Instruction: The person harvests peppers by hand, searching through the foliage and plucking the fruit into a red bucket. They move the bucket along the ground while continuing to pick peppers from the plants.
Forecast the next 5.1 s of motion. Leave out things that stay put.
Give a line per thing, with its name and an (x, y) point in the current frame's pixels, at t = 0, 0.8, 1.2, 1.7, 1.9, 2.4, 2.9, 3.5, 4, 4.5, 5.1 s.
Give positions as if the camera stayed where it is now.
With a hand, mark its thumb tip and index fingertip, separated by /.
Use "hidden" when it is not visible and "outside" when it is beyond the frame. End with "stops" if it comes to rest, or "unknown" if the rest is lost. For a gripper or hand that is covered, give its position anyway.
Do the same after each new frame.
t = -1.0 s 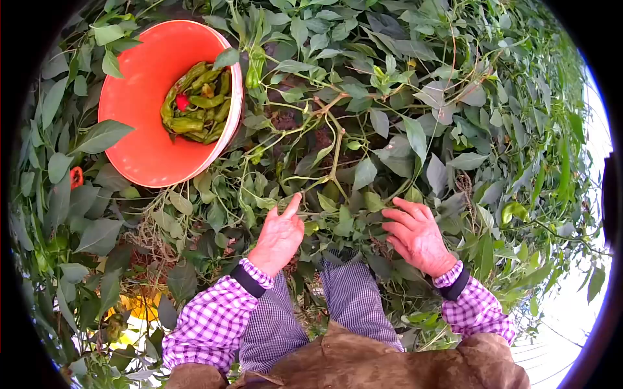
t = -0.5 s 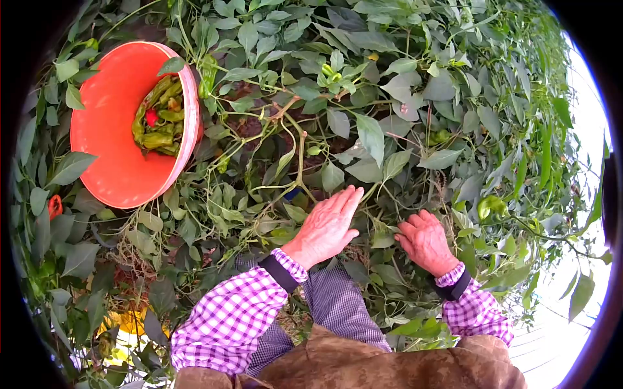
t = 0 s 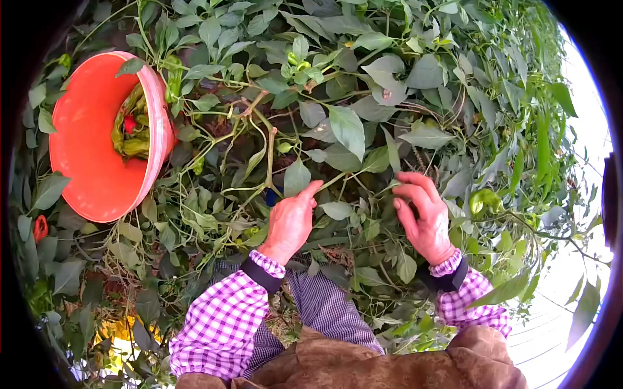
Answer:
long curved green pepper: hidden hidden hidden hidden hidden (438, 216) (408, 263) (107, 180) hidden hidden hidden
left hand: (308, 204)/(318, 179) (342, 229)/(349, 201) (325, 225)/(334, 217) (339, 259)/(351, 240) (348, 262)/(357, 239) (343, 262)/(343, 244) (370, 246)/(366, 216) (149, 173)/(121, 149) (206, 175)/(204, 151) (237, 195)/(235, 176) (307, 214)/(310, 195)
right hand: (400, 199)/(401, 187) (425, 264)/(425, 257) (422, 265)/(422, 260) (412, 255)/(418, 252) (443, 232)/(442, 237) (455, 219)/(452, 215) (444, 232)/(440, 238) (412, 230)/(412, 228) (403, 235)/(404, 227) (408, 222)/(403, 217) (444, 223)/(437, 221)

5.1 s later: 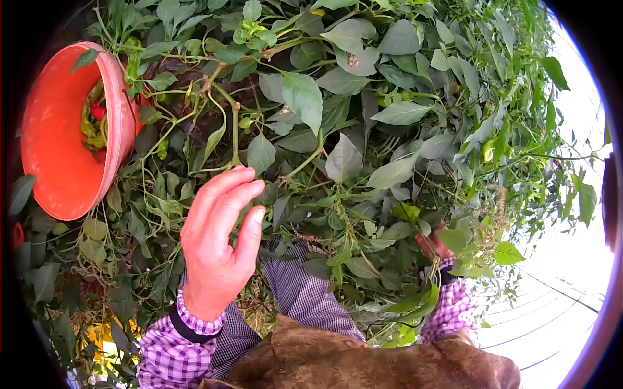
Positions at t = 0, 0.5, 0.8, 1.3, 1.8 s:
thick light green pepper: (408, 212) (383, 256) (57, 228) (94, 108) (94, 108)
left hand: (256, 209)/(257, 185) (379, 279)/(389, 215) (70, 223)/(47, 175) (366, 205)/(373, 186) (327, 191)/(350, 176)
right hand: (438, 210)/(431, 207) (471, 222)/(445, 224) (383, 206)/(382, 204) (385, 193)/(386, 184) (388, 188)/(381, 181)

